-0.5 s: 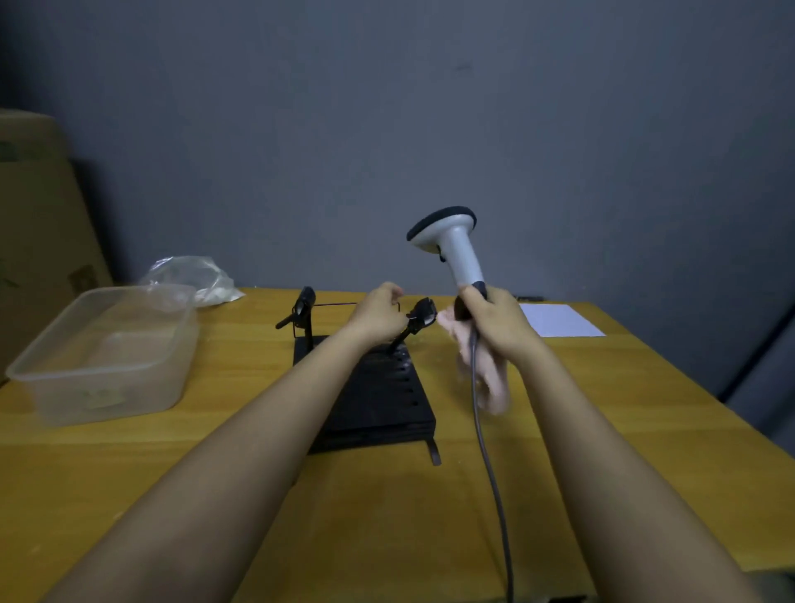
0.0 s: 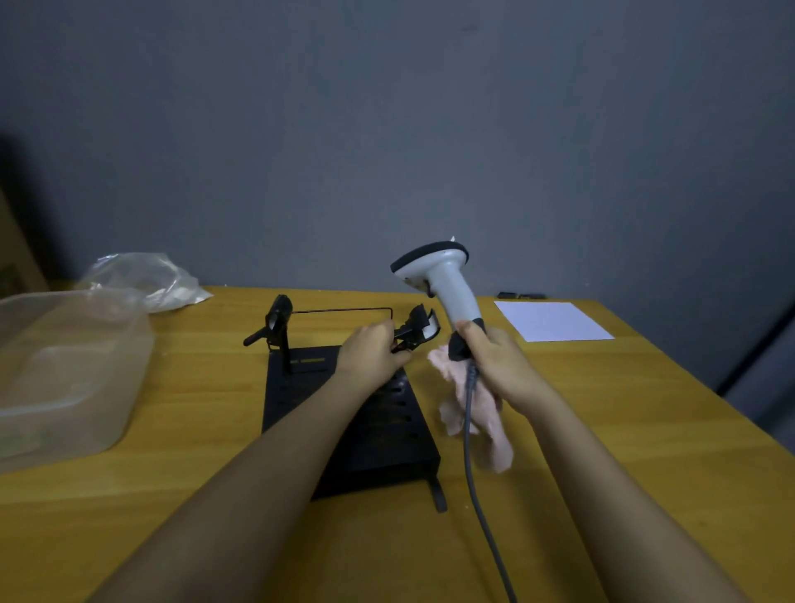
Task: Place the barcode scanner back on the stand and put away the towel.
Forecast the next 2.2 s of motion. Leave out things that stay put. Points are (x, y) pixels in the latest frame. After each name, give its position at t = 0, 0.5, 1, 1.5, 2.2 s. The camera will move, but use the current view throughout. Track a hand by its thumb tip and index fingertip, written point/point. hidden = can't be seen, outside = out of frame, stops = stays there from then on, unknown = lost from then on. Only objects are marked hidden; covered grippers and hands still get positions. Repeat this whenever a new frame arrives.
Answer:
gray and black barcode scanner: (448, 287) (418, 306) (429, 309) (422, 311) (422, 311)
pink towel: (481, 408) (459, 422) (468, 435) (505, 413) outside
left hand: (404, 350)/(392, 346) (404, 350)/(393, 345) (411, 354)/(397, 345) (387, 338)/(377, 307) outside
right hand: (455, 319)/(457, 351) (418, 340)/(435, 371) (415, 351)/(437, 382) (453, 291)/(482, 346) outside

